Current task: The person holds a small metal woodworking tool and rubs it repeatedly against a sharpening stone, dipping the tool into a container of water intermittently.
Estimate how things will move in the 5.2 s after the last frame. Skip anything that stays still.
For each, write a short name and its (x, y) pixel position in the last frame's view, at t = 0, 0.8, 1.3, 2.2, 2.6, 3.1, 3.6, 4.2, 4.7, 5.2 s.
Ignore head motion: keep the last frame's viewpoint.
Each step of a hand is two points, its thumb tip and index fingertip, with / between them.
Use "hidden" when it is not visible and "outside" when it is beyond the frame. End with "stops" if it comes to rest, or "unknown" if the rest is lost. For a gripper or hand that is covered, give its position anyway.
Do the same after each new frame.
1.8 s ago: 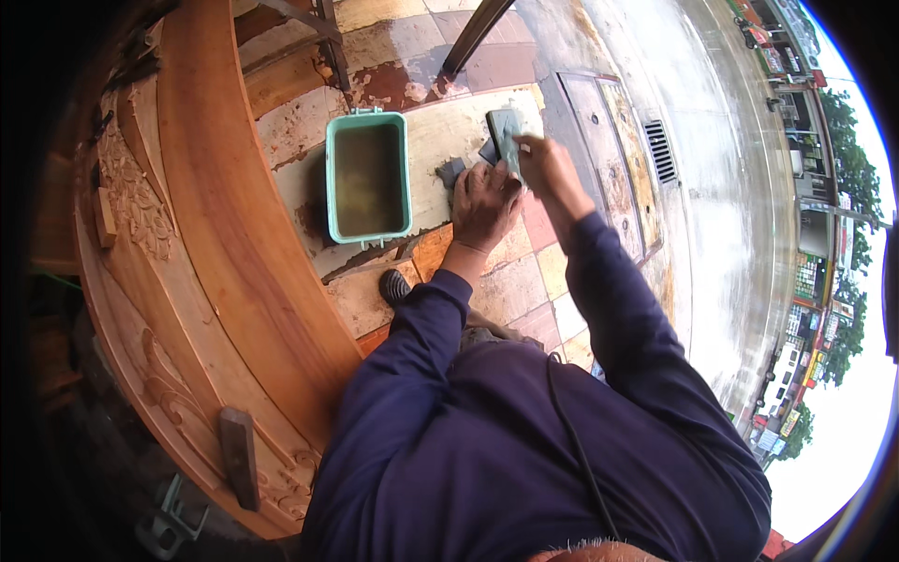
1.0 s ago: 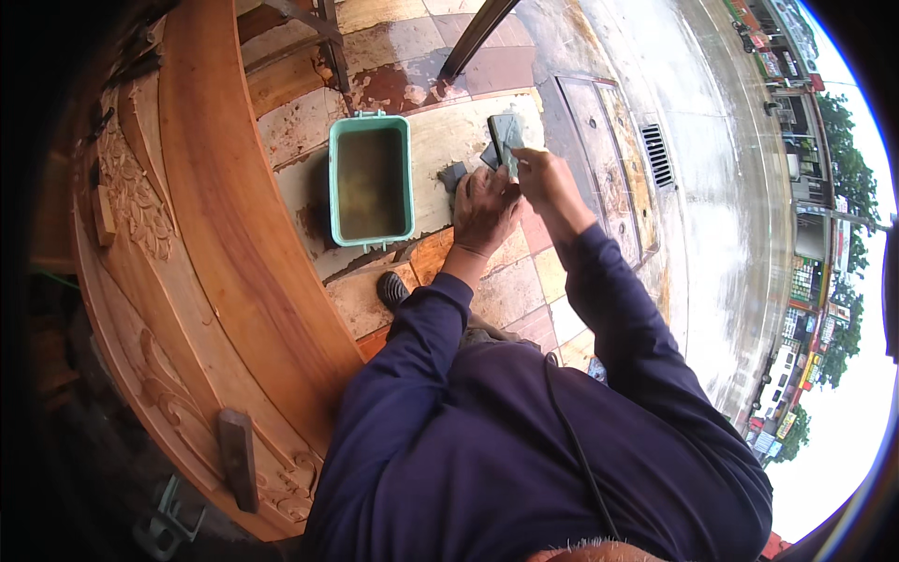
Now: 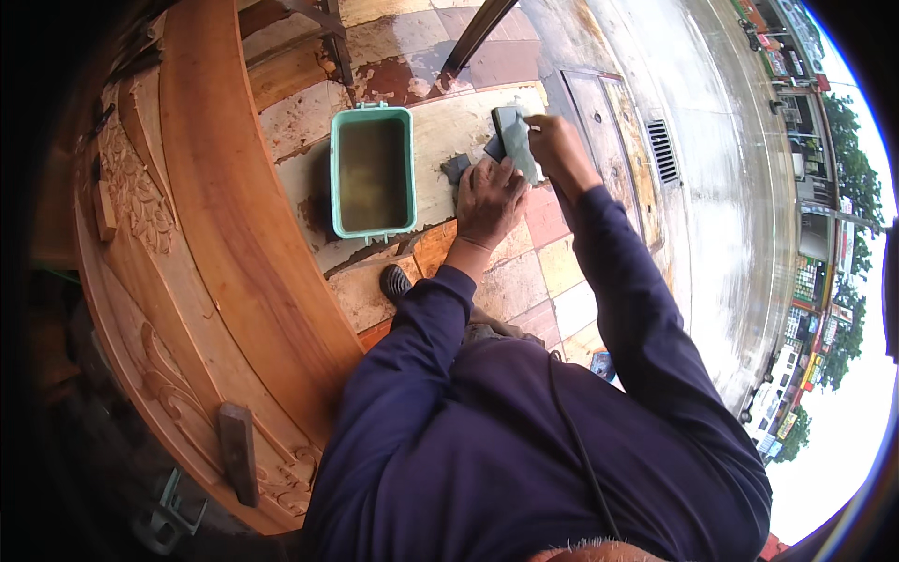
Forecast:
small metal carving chisel with dark handle: (539, 138) (533, 163) (540, 151) (537, 157) (539, 154) (535, 164) (581, 185) (576, 254) (586, 256) (574, 235)
left hand: (525, 190)/(519, 175) (524, 189)/(518, 174) (527, 193)/(520, 181) (526, 191)/(522, 176) (524, 187)/(517, 176) (524, 190)/(516, 184) (524, 187)/(521, 175) (593, 196)/(585, 193) (609, 200)/(602, 201) (600, 216)/(594, 202)
right hand: (531, 129)/(523, 123) (526, 151)/(515, 142) (530, 142)/(521, 133) (529, 149)/(518, 139) (533, 143)/(522, 134) (526, 157)/(516, 147) (581, 146)/(565, 140) (583, 220)/(568, 221) (591, 232)/(576, 228) (575, 234)/(561, 226)

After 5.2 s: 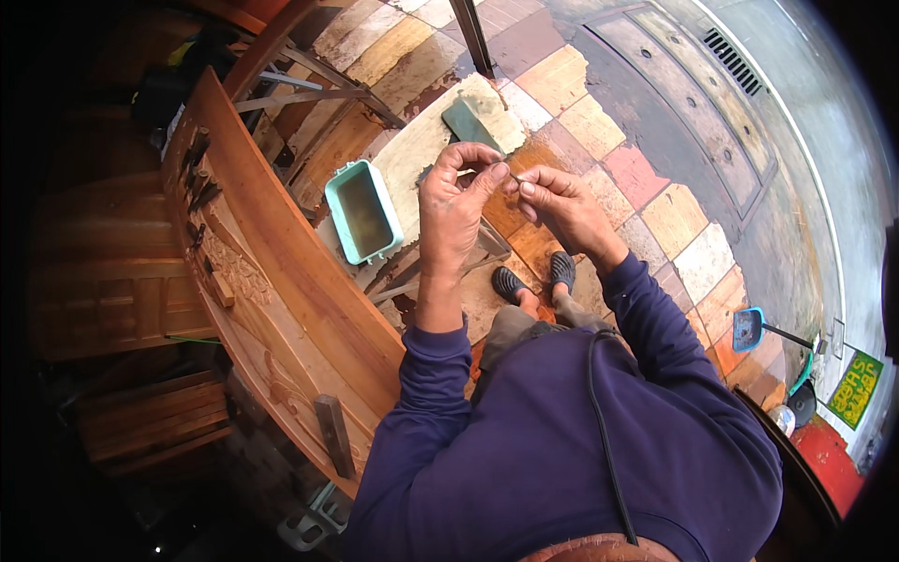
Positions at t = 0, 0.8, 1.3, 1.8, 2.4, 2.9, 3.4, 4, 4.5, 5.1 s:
small metal carving chisel with dark handle: (527, 192) (511, 209) (462, 207) (426, 170) (434, 164) (507, 142) (495, 121) (500, 126) (505, 153) (502, 147)
left hand: (504, 166)/(493, 156) (472, 169)/(463, 149) (406, 186)/(387, 170) (354, 227)/(350, 219) (366, 218)/(371, 220) (463, 119)/(463, 115) (499, 168)/(487, 157) stops
right hand: (524, 191)/(509, 190) (494, 190)/(484, 190) (439, 198)/(423, 195) (394, 182)/(379, 184) (428, 169)/(412, 161) (496, 145)/(488, 134) (489, 122)/(479, 114) (496, 124)/(486, 116) (504, 149)/(489, 140) (497, 144)/(485, 138)

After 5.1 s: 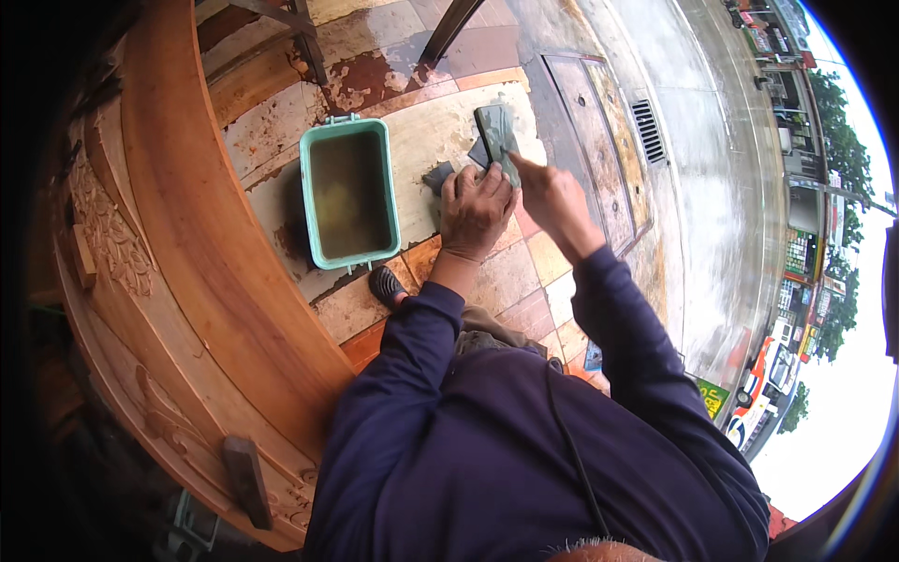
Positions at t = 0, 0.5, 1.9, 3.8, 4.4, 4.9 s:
small metal carving chisel with dark handle: (523, 171) (533, 131) (518, 167) (516, 162) (512, 167) (526, 129)
right hand: (521, 167)/(505, 153) (525, 122)/(511, 105) (515, 163)/(502, 148) (515, 158)/(498, 142) (510, 164)/(495, 145) (523, 128)/(511, 119)

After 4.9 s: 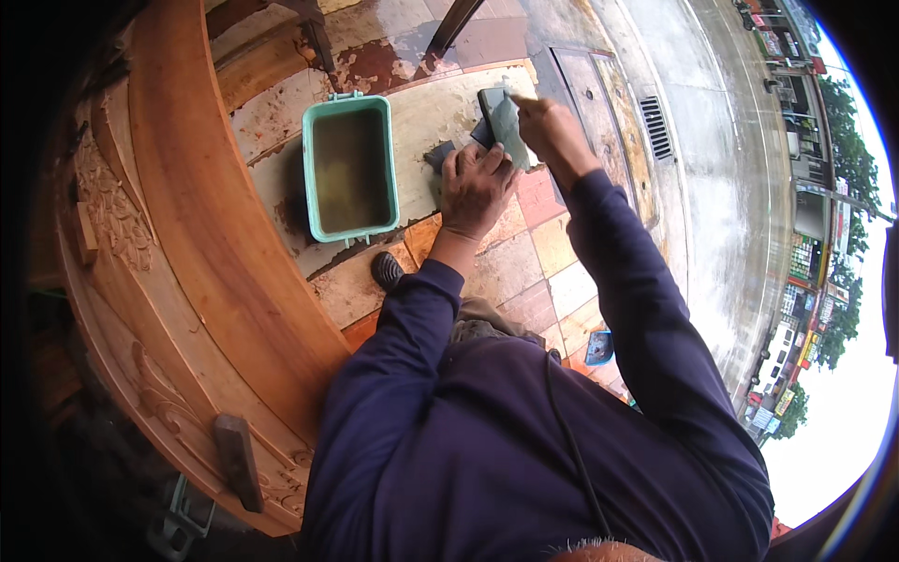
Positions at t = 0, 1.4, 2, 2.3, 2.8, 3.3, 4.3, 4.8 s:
small metal carving chisel with dark handle: (525, 112) (514, 146) (513, 151) (514, 140) (527, 108) (515, 138) (583, 176) (571, 231)
left hand: (517, 173)/(509, 162) (510, 172)/(500, 159) (511, 174)/(502, 160) (513, 172)/(503, 162) (517, 174)/(508, 159) (509, 172)/(500, 161) (512, 171)/(502, 158) (595, 188)/(586, 180)
right hand: (522, 111)/(510, 103) (511, 143)/(496, 129) (510, 145)/(495, 130) (510, 137)/(494, 120) (526, 108)/(511, 97) (512, 136)/(496, 121) (584, 125)/(565, 115) (578, 199)/(566, 193)

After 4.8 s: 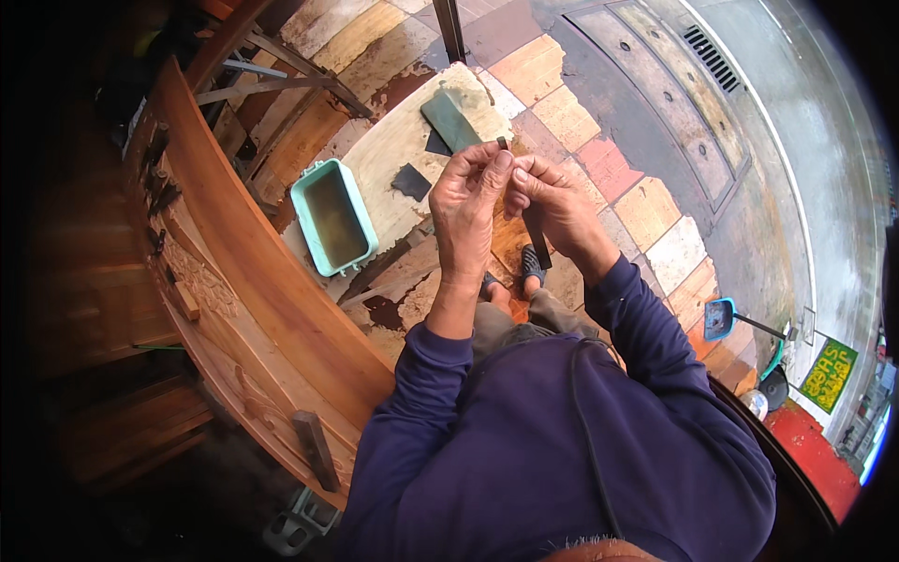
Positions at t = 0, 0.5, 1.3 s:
small metal carving chisel with dark handle: (527, 207) (551, 217) (550, 194)
left hand: (504, 157)/(506, 151) (530, 146)/(529, 156) (538, 170)/(530, 157)
right hand: (520, 172)/(507, 171) (542, 182)/(534, 174) (545, 188)/(532, 181)

